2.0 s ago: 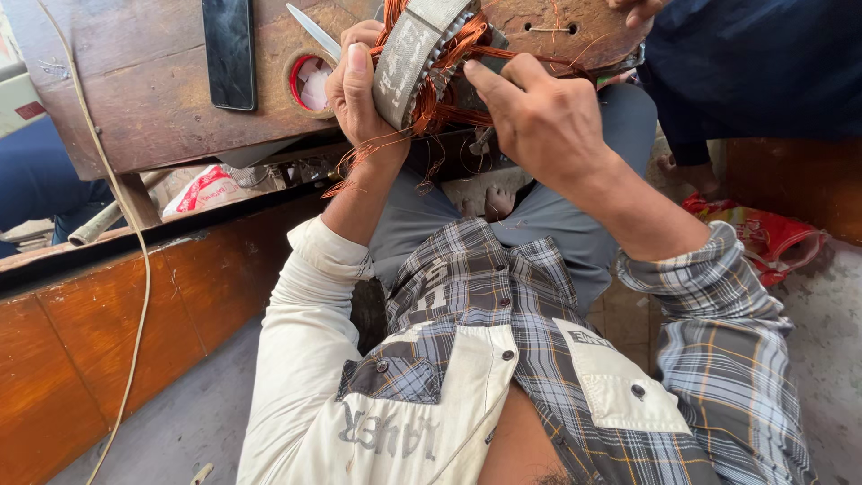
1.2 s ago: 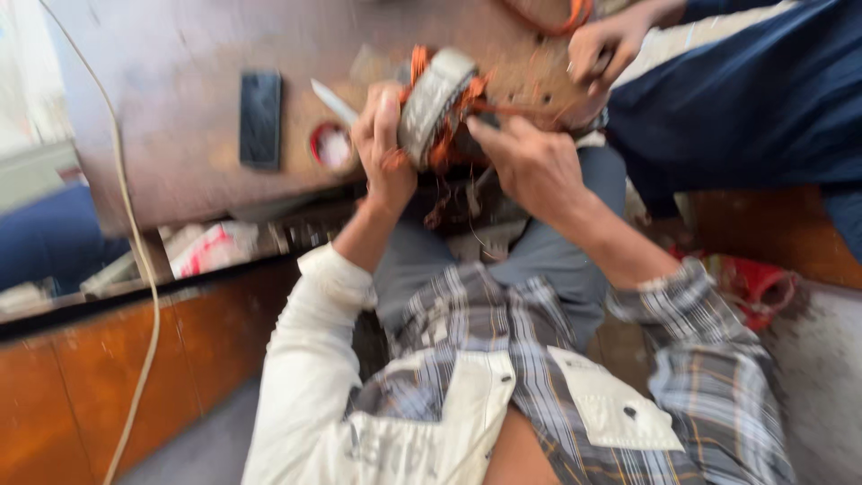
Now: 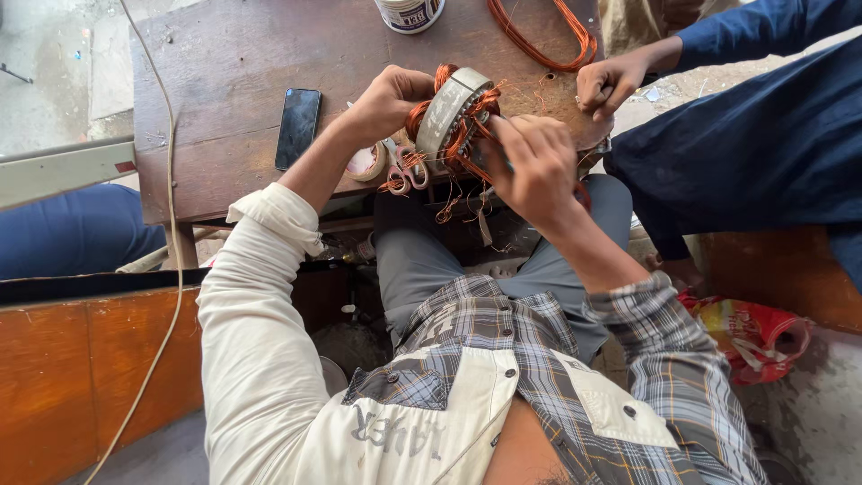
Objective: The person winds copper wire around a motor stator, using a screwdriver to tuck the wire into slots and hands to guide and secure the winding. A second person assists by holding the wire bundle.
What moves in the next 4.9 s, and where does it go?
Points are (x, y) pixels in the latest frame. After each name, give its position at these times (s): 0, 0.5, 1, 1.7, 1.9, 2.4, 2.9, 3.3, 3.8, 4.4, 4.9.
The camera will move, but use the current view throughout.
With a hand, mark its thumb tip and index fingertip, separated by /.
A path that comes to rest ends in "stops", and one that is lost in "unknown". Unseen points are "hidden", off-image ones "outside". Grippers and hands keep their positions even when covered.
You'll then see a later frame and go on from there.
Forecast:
motor stator with copper windings: (451, 113) (449, 111) (446, 104) (449, 104) (449, 105) (448, 102) (444, 102) (435, 113) (418, 112) stops
copper wire coil loop: (579, 193) (465, 174) stops
left hand: (445, 113)/(456, 99) (436, 104)/(445, 97) (446, 113)/(453, 101) (434, 109)/(447, 95) (436, 109)/(451, 89) (430, 119)/(455, 95) (442, 104)/(451, 92) (441, 101)/(450, 89) (360, 145)/(359, 135) (356, 142)/(345, 137) (354, 152)/(352, 149)
right hand: (484, 142)/(498, 116) (481, 130)/(480, 115) (487, 133)/(484, 121) (485, 134)/(483, 123) (485, 131)/(484, 122) (482, 131)/(485, 127) (481, 128)/(483, 122) (496, 133)/(488, 124) (493, 165)/(491, 154) (491, 175)/(485, 168) (473, 185)/(467, 178)

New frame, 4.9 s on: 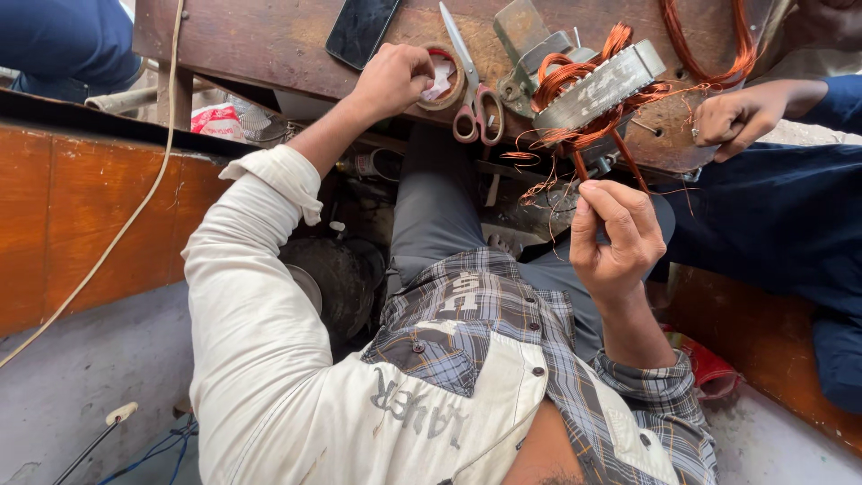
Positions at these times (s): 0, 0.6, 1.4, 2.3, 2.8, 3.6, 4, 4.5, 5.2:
copper wire coil loop: (630, 167) (630, 167) (630, 167) (630, 167) (630, 167) (630, 167) (630, 167) (607, 176) (654, 203)
small white insulation paper piece: hidden (500, 246) (636, 148) (617, 122) (611, 127) (600, 128) (587, 120) hidden hidden
left hand: (428, 78)/(428, 74) (494, 258)/(501, 236) (473, 3)/outside (591, 100)/(617, 84) (591, 105)/(620, 85) (570, 83)/(595, 74) (565, 81)/(587, 74) (569, 79)/(588, 49) (547, 102)/(557, 105)
right hand: (585, 194)/(586, 186) (496, 261)/(509, 249) (642, 158)/(650, 151) (608, 135)/(615, 127) (603, 140)/(610, 129) (604, 142)/(615, 129) (598, 155)/(602, 124) (596, 182)/(621, 151) (606, 203)/(607, 157)

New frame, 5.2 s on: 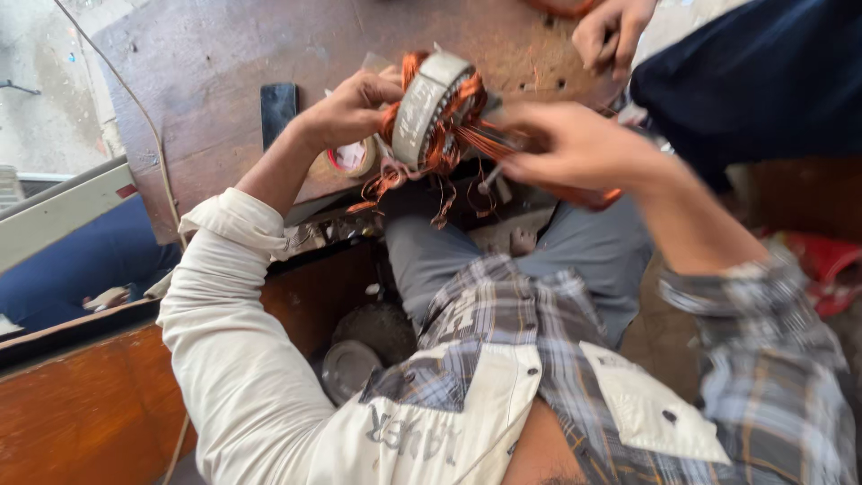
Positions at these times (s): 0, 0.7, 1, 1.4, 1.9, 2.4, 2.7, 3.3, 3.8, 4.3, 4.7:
motor stator with copper windings: (430, 109) (439, 113) (444, 108) (454, 98) (456, 91) (401, 81) stops
copper wire coil loop: (539, 155) (592, 144) (588, 140) (594, 137) (591, 137) (537, 125) stops
small white insulation paper piece: hidden hidden hidden hidden hidden hidden hidden (377, 171) (436, 238) (455, 252) (494, 151)
left hand: (417, 118)/(431, 113) (437, 139)/(445, 118) (434, 145)/(442, 123) (432, 137)/(444, 116) (427, 134)/(447, 117) (336, 136)/(334, 119) (343, 148)/(350, 127) (366, 168)/(364, 166) (436, 251)/(433, 233) (452, 266)/(452, 243) (351, 173)/(334, 149)
right hand: (514, 172)/(497, 130) (477, 167)/(480, 149) (472, 152)/(476, 143) (477, 151)/(481, 141) (476, 152)/(480, 143) (645, 117)/(657, 98) (564, 144)/(569, 137) (442, 243)/(439, 229) (441, 254)/(437, 233) (458, 262)/(461, 241) (499, 156)/(499, 146)

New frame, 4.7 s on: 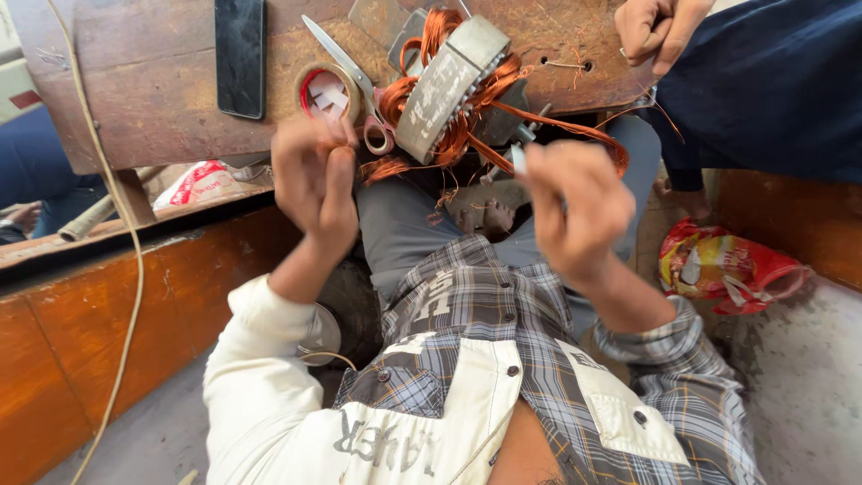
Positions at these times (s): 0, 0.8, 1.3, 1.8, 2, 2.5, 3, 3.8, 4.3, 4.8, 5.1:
motor stator with copper windings: (448, 89) (458, 86) (457, 80) (466, 66) (469, 69) (447, 90) (389, 94) (426, 75) (450, 104) (488, 121) (502, 116)
copper wire coil loop: (572, 133) (572, 133) (572, 133) (572, 133) (572, 133) (577, 165) (533, 173) (495, 110) (562, 133) (496, 183) (506, 169)
small white insulation paper piece: (519, 159) (463, 141) (467, 146) (460, 138) (450, 139) hidden hidden hidden hidden hidden hidden
left hand: (348, 161)/(328, 128) (421, 202)/(445, 118) (413, 205)/(426, 104) (405, 198)/(424, 100) (416, 168)/(422, 95) (403, 81)/(407, 74) (372, 81)/(373, 57) (401, 75)/(383, 81) (425, 92)/(452, 86) (436, 101)/(451, 77) (458, 76)/(456, 62)
right hand: (522, 164)/(527, 155) (475, 151)/(483, 144) (467, 151)/(471, 139) (479, 167)/(476, 145) (470, 164)/(464, 141) (469, 180)/(478, 136) (509, 215)/(504, 200) (499, 221)/(512, 141) (483, 161)/(490, 141) (525, 137)/(523, 110) (521, 112)/(528, 101)

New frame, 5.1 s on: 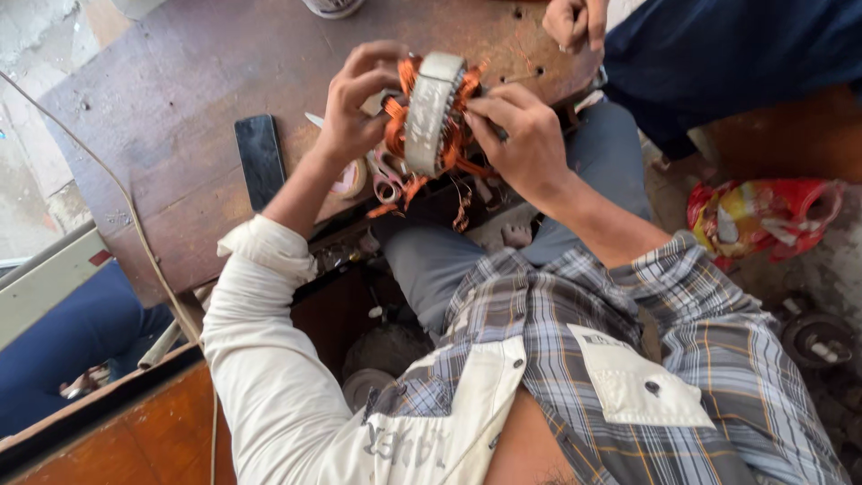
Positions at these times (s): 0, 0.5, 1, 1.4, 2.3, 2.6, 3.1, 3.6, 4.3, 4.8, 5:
motor stator with copper windings: (431, 113) (427, 111) (430, 110) (421, 109) (421, 105) (422, 107) (379, 119) (392, 137) (383, 115) (394, 110) (393, 109)
copper wire coil loop: (471, 164) (470, 173) (467, 166) (462, 172) (462, 174) (463, 168) (435, 172) (425, 164) (419, 149) (432, 146) (429, 150)
left hand: (415, 106)/(408, 96) (420, 123)/(421, 95) (409, 97)/(414, 74) (421, 110)/(423, 68) (419, 104)/(406, 74) (387, 89)/(385, 89) (360, 126)/(352, 117) (395, 138)/(403, 122) (391, 142)/(398, 118) (388, 139)/(391, 116) (379, 142)/(379, 119)
right hand: (471, 114)/(472, 102) (468, 121)/(468, 106) (457, 117)/(463, 107) (457, 115)/(459, 100) (461, 110)/(461, 105) (462, 121)/(462, 104) (429, 196)/(436, 117) (432, 162)/(422, 146) (425, 152)/(428, 141) stops

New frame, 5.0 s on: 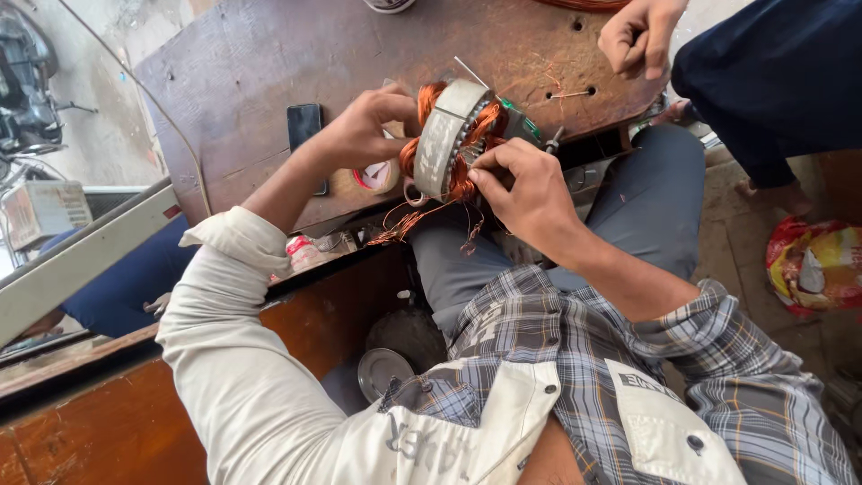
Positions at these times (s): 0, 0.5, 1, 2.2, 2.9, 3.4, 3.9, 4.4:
motor stator with copper windings: (451, 139) (450, 134) (426, 140) (426, 140) (426, 140) (425, 144) (412, 144) (407, 135)
copper wire coil loop: (478, 172) (520, 153) (505, 164) stops
small white insulation paper piece: hidden hidden hidden (422, 250) (462, 292) (460, 181) (443, 178) hidden
left hand: (429, 159)/(433, 136) (402, 180)/(422, 157) (363, 170)/(356, 165) (418, 250)/(416, 235) (451, 301)/(450, 289) (414, 220)/(367, 137) (414, 225)/(362, 140) (327, 147)/(326, 135)
right hand: (477, 174)/(481, 167) (494, 193)/(495, 173) (535, 199)/(545, 177) (425, 280)/(417, 263) (470, 293)/(465, 284) (468, 187)/(471, 176) (479, 216)/(454, 187) (503, 183)/(527, 124)

